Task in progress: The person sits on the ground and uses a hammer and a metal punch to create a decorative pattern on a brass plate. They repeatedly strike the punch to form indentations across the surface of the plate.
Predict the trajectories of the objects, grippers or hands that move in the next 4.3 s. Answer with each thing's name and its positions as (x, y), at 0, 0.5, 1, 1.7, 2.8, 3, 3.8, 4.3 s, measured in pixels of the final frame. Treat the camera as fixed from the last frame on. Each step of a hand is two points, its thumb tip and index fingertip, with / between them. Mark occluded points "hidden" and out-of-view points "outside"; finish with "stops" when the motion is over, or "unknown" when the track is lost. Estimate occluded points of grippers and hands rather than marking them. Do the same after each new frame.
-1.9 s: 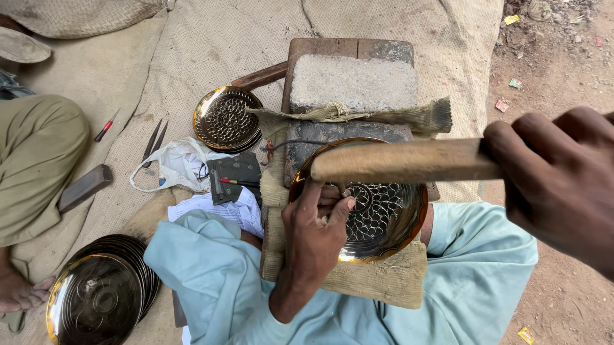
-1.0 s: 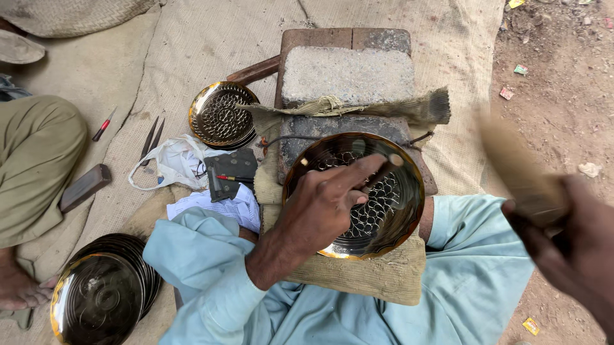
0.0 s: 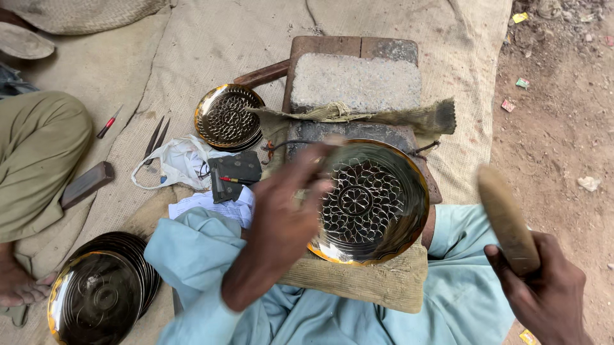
wooden mallet stick: (508, 222) (485, 204) (479, 158) (406, 142) (436, 142) (475, 111) (481, 220) (483, 253)
metal punch with red tip: (321, 161) (312, 150) (366, 168) (344, 189) (361, 176) (357, 171) (405, 204) (243, 142)
left hand: (325, 185)/(338, 147) (319, 177)/(315, 142) (357, 194)/(368, 149) (352, 194)/(342, 171) (359, 194)/(356, 157) (359, 188)/(354, 147) (365, 211)/(417, 187) (267, 170)/(249, 127)
right hand: (493, 251)/(520, 241) (478, 238)/(501, 213) (507, 188)/(521, 162) (490, 134)/(469, 99) (511, 161)/(514, 123) (500, 166)/(505, 146) (496, 239)/(506, 226) (460, 294)/(475, 284)

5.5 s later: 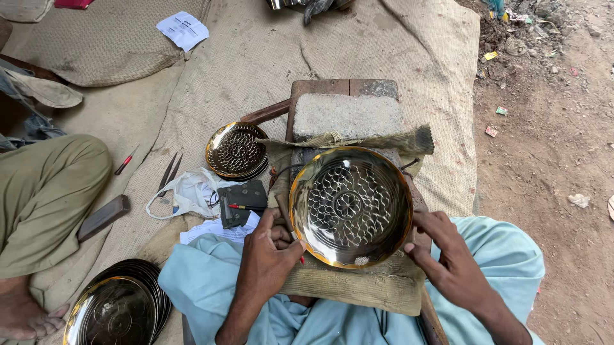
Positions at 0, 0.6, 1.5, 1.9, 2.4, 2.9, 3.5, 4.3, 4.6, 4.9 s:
wooden mallet stick: (432, 321) (432, 321) (432, 321) (432, 321) (432, 321) (489, 281) (448, 209) (432, 176) (408, 140) (418, 168)
metal punch with red tip: (291, 240) (284, 180) (278, 200) (291, 181) (293, 219) (372, 254) (368, 251) (347, 244) (340, 248) (354, 246)
patterned brass plate: (351, 207) (355, 187) (358, 227) stops
thin dark cord: (292, 168) (308, 163) (339, 154) (363, 199) stops
left hand: (304, 239)/(293, 213) (298, 193)/(298, 184) (296, 221)/(294, 197) (297, 205)/(302, 176) (306, 240)/(299, 207) (363, 269)/(377, 236) (364, 262)/(372, 226) (361, 261)/(342, 232) (358, 264)/(335, 234) (362, 262)/(349, 229)
right hand: (410, 246)/(408, 216) (420, 234)/(413, 221) (401, 156)/(402, 138) (425, 174)/(424, 170) (428, 295)/(436, 283) (453, 327)/(466, 309) (483, 285)/(465, 246) (466, 271)/(450, 226) (442, 235)/(422, 202) (474, 229)/(438, 205)

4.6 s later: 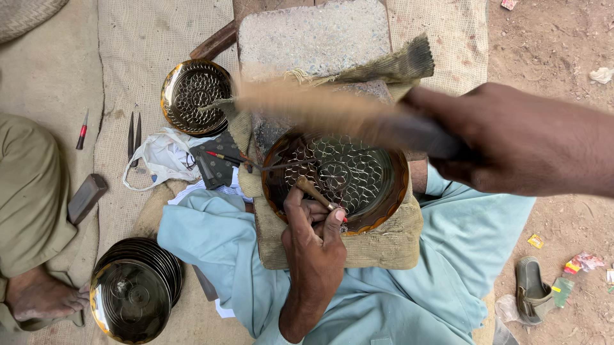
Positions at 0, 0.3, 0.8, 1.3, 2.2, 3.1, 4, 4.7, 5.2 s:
wooden mallet stick: (355, 117) (388, 144) (486, 182) (493, 182) (354, 137) (466, 195) (294, 128) (407, 129) (389, 151)
metal punch with red tip: (319, 197) (334, 192) (378, 202) (380, 205) (332, 202) (382, 200) (325, 197) (361, 187) (296, 191)
left hand: (341, 212)/(309, 183) (346, 209)/(326, 171) (357, 215)/(381, 180) (354, 212)/(388, 182) (347, 212)/(323, 190) (361, 207)/(390, 180) (348, 209)/(326, 197) (360, 212)/(357, 169) (317, 211)/(301, 180)
right hand: (439, 167)/(413, 124) (483, 145)/(435, 118) (489, 238)/(496, 202) (488, 220)/(497, 182) (443, 131)/(408, 106) (495, 234)/(511, 208) (440, 122)/(415, 87) (500, 168)/(496, 134) (416, 194)/(434, 175)

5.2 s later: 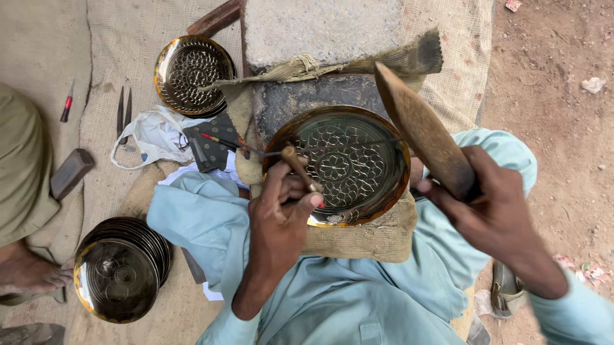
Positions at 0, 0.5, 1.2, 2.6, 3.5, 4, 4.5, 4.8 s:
wooden mallet stick: (427, 134) (404, 163) (491, 164) (439, 179) (425, 153) (363, 88) (440, 168) (483, 182)
metal punch with red tip: (302, 173) (344, 164) (379, 186) (373, 189) (348, 180) (335, 177) (373, 185) (386, 193)
left hand: (323, 195)/(308, 163) (342, 198)/(346, 152) (360, 205)/(387, 170) (364, 202)/(389, 167) (353, 199)/(346, 162) (351, 198)/(332, 164) (360, 203)/(373, 161) (364, 206)/(391, 172)
right hand: (423, 185)/(442, 167) (400, 207)/(419, 196) (473, 197)/(490, 173) (487, 220)/(493, 196) (493, 172)/(486, 137) (473, 126)/(457, 98) (496, 200)/(499, 172) (482, 210)/(492, 186)

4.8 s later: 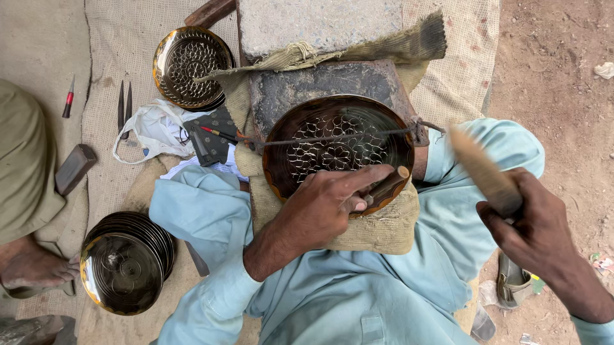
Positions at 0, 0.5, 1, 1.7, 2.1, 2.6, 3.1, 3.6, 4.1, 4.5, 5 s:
wooden mallet stick: (486, 174) (507, 100) (381, 113) (471, 169) (485, 141) (426, 112) (339, 77) (438, 137) (435, 148) (415, 132) (438, 178)
metal punch with red tip: (385, 187) (374, 170) (333, 171) (378, 181) (381, 173) (353, 171) (334, 172) (364, 173) (361, 171) (312, 148) (378, 190)
left hand: (363, 201)/(390, 165) (361, 193)/(375, 151) (352, 190)/(328, 159) (372, 198)/(392, 157) (368, 195)/(384, 156) (358, 193)/(346, 156) (352, 191)/(327, 160) (363, 193)/(360, 151) (360, 192)/(364, 154) (313, 174)/(312, 126) (352, 207)/(386, 168)
right hand: (485, 204)/(496, 179) (491, 165)/(494, 132) (468, 113)/(456, 80) (509, 190)/(520, 165) (514, 172)/(527, 152) (506, 123)/(479, 84) (463, 100)/(435, 72) (523, 158)/(499, 120) (478, 186)/(480, 155) (403, 187)/(415, 164) (440, 220)/(462, 189)

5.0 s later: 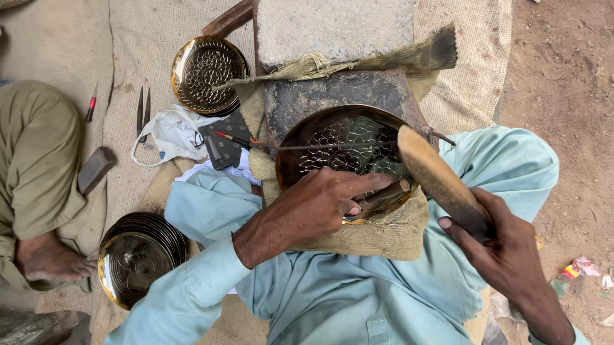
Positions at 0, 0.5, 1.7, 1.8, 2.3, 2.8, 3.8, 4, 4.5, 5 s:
wooden mallet stick: (446, 184) (447, 180) (424, 155) (448, 157) (447, 226) (518, 169) (359, 121) (401, 140) (449, 197) (510, 181)
metal punch with red tip: (384, 196) (373, 183) (352, 178) (361, 174) (391, 203) (391, 191) (332, 175) (347, 181) (387, 186) (395, 191)
left hand: (358, 212)/(392, 175) (353, 197)/(384, 159) (350, 196)/(348, 152) (353, 197)/(361, 152) (363, 215)/(405, 190) (367, 208)/(405, 172) (346, 194)/(323, 158) (353, 197)/(341, 155) (372, 200)/(401, 164) (375, 199)/(408, 170)
right hand: (447, 227)/(470, 196) (478, 217)/(489, 195) (496, 186)/(497, 156) (497, 208)/(500, 177) (453, 258)/(471, 236) (473, 219)/(491, 201) (466, 130)/(448, 101) (483, 151)/(467, 121) (474, 234)/(487, 211) (486, 217)/(506, 195)

